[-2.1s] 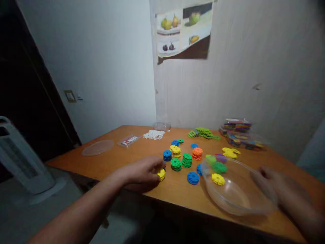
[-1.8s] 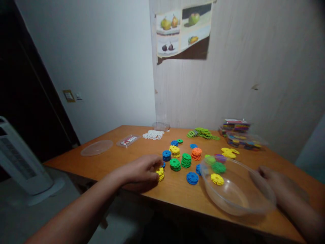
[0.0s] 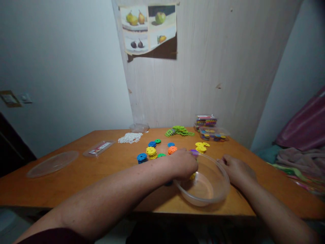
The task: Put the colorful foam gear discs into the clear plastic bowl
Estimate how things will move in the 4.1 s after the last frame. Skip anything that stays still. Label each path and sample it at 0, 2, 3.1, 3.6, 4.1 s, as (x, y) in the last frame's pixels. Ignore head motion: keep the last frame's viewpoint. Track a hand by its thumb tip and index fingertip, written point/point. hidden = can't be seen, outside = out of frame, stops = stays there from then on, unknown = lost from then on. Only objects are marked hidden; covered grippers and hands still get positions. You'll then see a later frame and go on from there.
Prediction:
yellow gear disc: hidden (134, 176) (192, 173) hidden hidden
left hand: (186, 175)/(187, 173) (129, 183)/(134, 176) (188, 175)/(193, 172) (190, 176)/(198, 177) (189, 174)/(196, 174)

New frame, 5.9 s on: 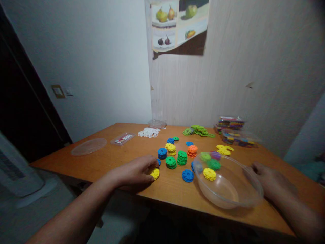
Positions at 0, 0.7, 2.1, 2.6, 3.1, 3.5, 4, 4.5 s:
yellow gear disc: (155, 173) (211, 163) (210, 172) (210, 172) (210, 172) (210, 172) hidden hidden
yellow gear disc: hidden hidden (155, 173) (155, 173) (156, 169) (195, 156) (213, 171) hidden
left hand: (152, 179)/(156, 172) (211, 169)/(215, 162) (162, 166)/(164, 163) (154, 180)/(160, 172) (153, 175)/(158, 166) (192, 161)/(197, 154) (210, 175)/(216, 170) (211, 174)/(220, 177)

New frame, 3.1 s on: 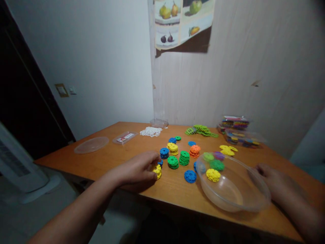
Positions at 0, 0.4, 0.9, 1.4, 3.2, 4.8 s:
yellow gear disc: (157, 169) (198, 156) (216, 172) hidden (212, 172) hidden
yellow gear disc: hidden (158, 172) hidden hidden (161, 164) (213, 172)
left hand: (155, 175)/(160, 166) (195, 161)/(200, 155) (213, 175)/(220, 170) (214, 175)/(223, 178) (161, 169)/(164, 163) (155, 180)/(157, 173)

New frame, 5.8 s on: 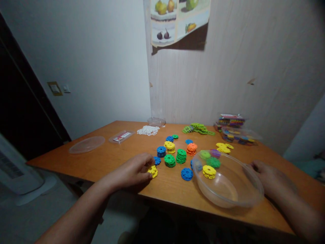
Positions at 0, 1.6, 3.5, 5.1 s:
yellow gear disc: (152, 169) (209, 170) (209, 169) hidden
yellow gear disc: hidden hidden (153, 162) (209, 168)
left hand: (151, 174)/(153, 169) (205, 169)/(209, 167) (154, 168)/(154, 162) (153, 170)/(151, 169)

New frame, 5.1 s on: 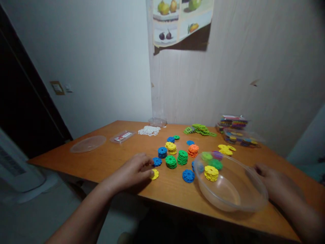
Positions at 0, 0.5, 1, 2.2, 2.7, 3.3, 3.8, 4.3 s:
yellow gear disc: (154, 174) (153, 173) (180, 158) (215, 170) (211, 169) stops
yellow gear disc: hidden hidden hidden hidden (155, 176) (153, 174) (158, 166) (201, 163)
left hand: (154, 171)/(152, 170) (155, 179)/(153, 175) (182, 165)/(180, 157) (208, 175)/(204, 173) (188, 159)/(188, 163) (154, 178)/(152, 175) (161, 166)/(159, 165) (203, 161)/(200, 156)

